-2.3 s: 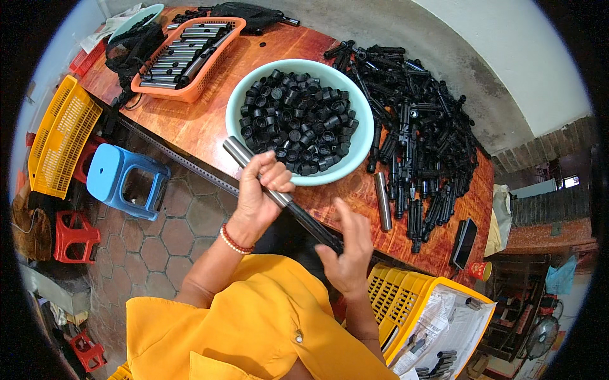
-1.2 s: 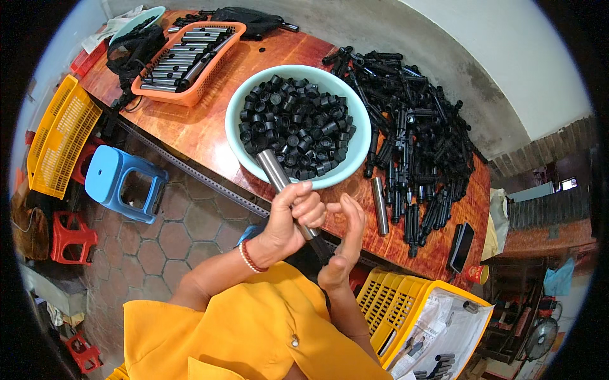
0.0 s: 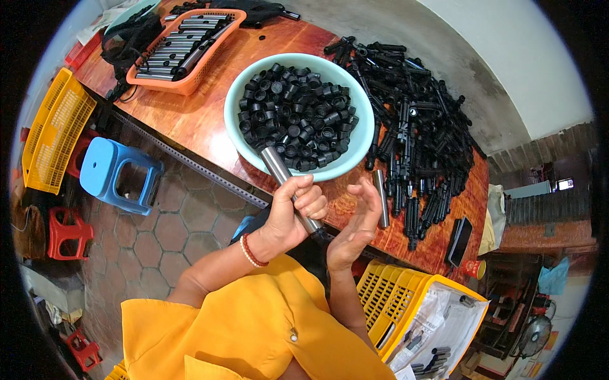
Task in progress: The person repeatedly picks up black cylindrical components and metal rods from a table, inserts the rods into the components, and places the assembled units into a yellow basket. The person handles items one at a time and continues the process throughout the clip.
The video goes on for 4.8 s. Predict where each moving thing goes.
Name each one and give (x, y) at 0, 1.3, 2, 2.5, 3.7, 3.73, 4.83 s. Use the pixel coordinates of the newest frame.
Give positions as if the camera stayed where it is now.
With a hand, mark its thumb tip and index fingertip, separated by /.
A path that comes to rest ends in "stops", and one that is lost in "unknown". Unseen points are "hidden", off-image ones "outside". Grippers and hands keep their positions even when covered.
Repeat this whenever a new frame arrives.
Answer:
silver metal tube: (290, 190) (278, 179) (302, 146) (291, 145) (290, 143) (290, 144) (354, 193)
black plastic insert rod: (321, 235) (307, 222) hidden hidden hidden hidden hidden
left hand: (309, 175)/(293, 196) (294, 162)/(279, 184) (320, 148)/(309, 159) (313, 145)/(302, 159) (314, 143)/(304, 157) (313, 143)/(304, 158) (371, 203)/(356, 206)
right hand: (372, 236)/(363, 180) (371, 219)/(371, 186) (318, 168)/(320, 162) (318, 166)/(322, 162) (329, 141)/(337, 127) (329, 141)/(338, 128) (403, 179)/(410, 156)

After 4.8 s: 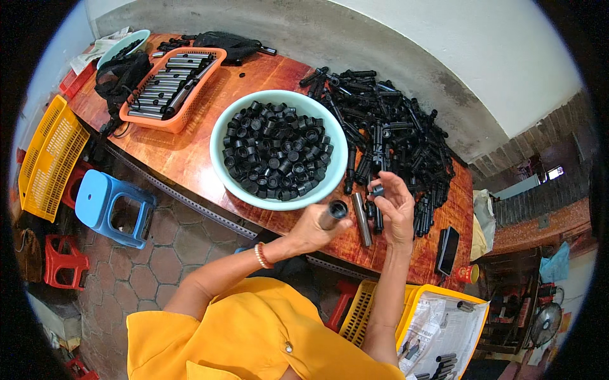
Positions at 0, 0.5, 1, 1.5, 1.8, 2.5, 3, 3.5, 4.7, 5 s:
black plastic end cap: (378, 191) (357, 213) (346, 216) (347, 215) (345, 214) (343, 214) (342, 213) (342, 213) (342, 218) hidden
left hand: (349, 223)/(334, 228) (347, 221)/(340, 222) (347, 227)/(341, 223) (347, 227)/(339, 223) (347, 227)/(338, 224) (345, 226)/(339, 223) (346, 226)/(339, 222) (344, 227)/(338, 224) (344, 227)/(336, 227) (344, 234)/(350, 218)
right hand: (376, 198)/(382, 176) (353, 222)/(355, 202) (344, 226)/(345, 207) (338, 226)/(345, 209) (334, 225)/(348, 209) (335, 220)/(347, 202) (342, 218)/(341, 202) (341, 218)/(340, 202) (353, 201)/(345, 195) (313, 207)/(324, 208)

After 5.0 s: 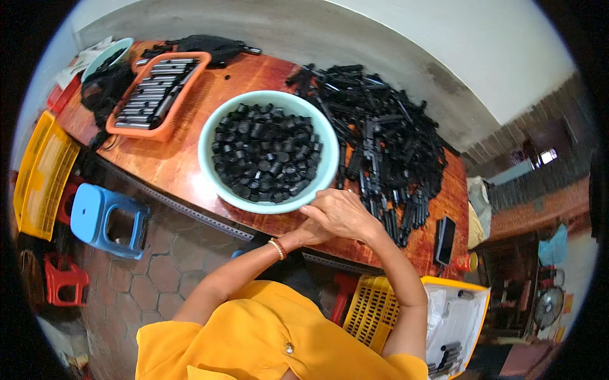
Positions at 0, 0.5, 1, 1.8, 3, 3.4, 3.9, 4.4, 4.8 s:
silver metal tube: hidden hidden hidden hidden (345, 218) (329, 230) (311, 226) (159, 93) (156, 73)
left hand: (340, 233)/(345, 217) (341, 241)/(346, 225) (342, 242)/(348, 226) (346, 249)/(351, 235) (350, 230)/(351, 212) (341, 225)/(332, 217) (320, 219)/(322, 206) (166, 98)/(163, 82) (157, 80)/(158, 64)
right hand: (307, 209)/(319, 209) (305, 217)/(312, 213) (313, 229)/(314, 221) (309, 219)/(318, 222) (380, 218)/(363, 212) (360, 224)/(347, 219) (358, 225)/(347, 221) (355, 222)/(344, 220) (352, 223)/(345, 222)

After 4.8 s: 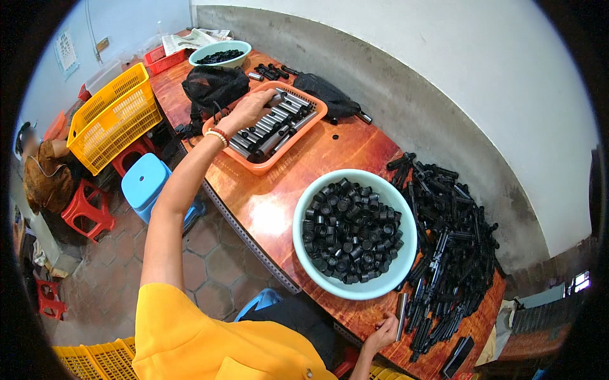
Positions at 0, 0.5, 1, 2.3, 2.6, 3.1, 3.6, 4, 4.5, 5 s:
silver metal tube: (270, 102) (291, 107) hidden hidden hidden hidden hidden hidden hidden hidden
silver metal tube: (401, 315) (401, 315) (401, 315) (401, 315) (399, 312) (402, 319) (333, 313) (327, 317) (340, 320) (335, 315)
black plastic insert rod: (408, 269) (408, 269) (408, 269) (408, 269) (408, 269) (408, 269) (408, 269) (408, 264) (399, 305) (384, 334)
left hand: (269, 109)/(275, 94) (287, 114)/(299, 111) (301, 133)/(308, 121) outside outside (296, 342)/(304, 342) (347, 305)/(333, 312) (344, 313)/(328, 316) (356, 318)/(350, 321) (353, 313)/(359, 304)
right hand: (393, 318)/(386, 314) (387, 320)/(385, 318) (386, 315)/(387, 311) (391, 336)/(393, 333) (390, 324)/(404, 320) (389, 331)/(401, 330) (377, 323)/(377, 320) (393, 282)/(405, 272) (394, 327)/(405, 319) (397, 353)/(397, 348)

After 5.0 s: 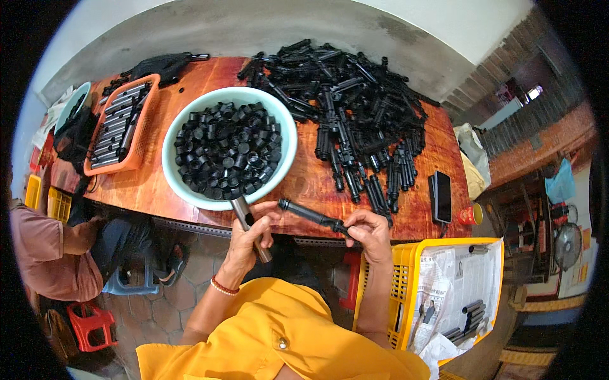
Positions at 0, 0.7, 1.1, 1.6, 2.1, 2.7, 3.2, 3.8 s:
silver metal tube: (251, 229) (265, 243) (262, 245) (262, 249) (273, 249) (305, 208) (314, 204) (312, 209)
black plastic insert rod: (314, 217) (311, 244) (304, 222) (290, 217) (319, 234) (343, 254) (327, 261) (323, 270)
left hand: (267, 216)/(272, 205) (290, 250)/(291, 240) (285, 245)/(287, 237) (279, 241)/(288, 233) (282, 234)/(284, 231) (294, 188)/(316, 194) (315, 181)/(320, 200) (319, 192)/(317, 210)
right hand: (350, 229)/(349, 224) (343, 229)/(340, 231) (327, 210)/(318, 203) (293, 222)/(293, 204) (332, 208)/(316, 213) (348, 249)/(334, 241) (325, 256)/(316, 254) (317, 255)/(306, 250)

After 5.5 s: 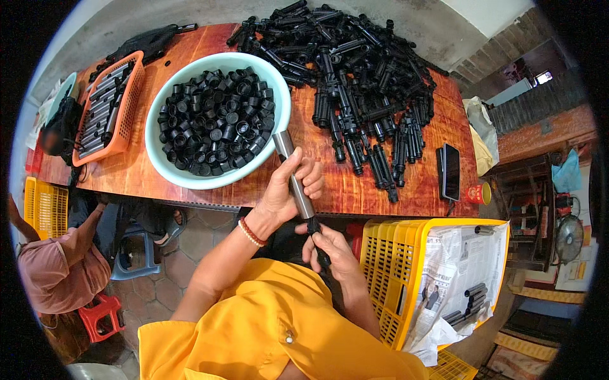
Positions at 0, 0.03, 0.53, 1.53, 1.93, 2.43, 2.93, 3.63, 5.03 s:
silver metal tube: (294, 175) (295, 174) (286, 173) (337, 156) (340, 161) (337, 149) (326, 160) (274, 171) (249, 180)
black plastic insert rod: (320, 247) (319, 244) (318, 223) hidden hidden hidden hidden (306, 211) (291, 213)
left hand: (298, 148)/(299, 175) (299, 147)/(300, 174) (301, 155)/(291, 176) (353, 169)/(338, 170) (357, 168)/(346, 170) (355, 159)/(334, 164) (340, 163)/(332, 166) (287, 155)/(274, 176) (262, 163)/(255, 187)
right hand: (317, 226)/(303, 230) (317, 229)/(302, 234) (312, 227)/(326, 221) (349, 215)/(351, 203) (350, 213)/(347, 205) (346, 207)/(342, 202) (348, 212)/(341, 207) (298, 217)/(313, 209) (278, 219)/(297, 212)

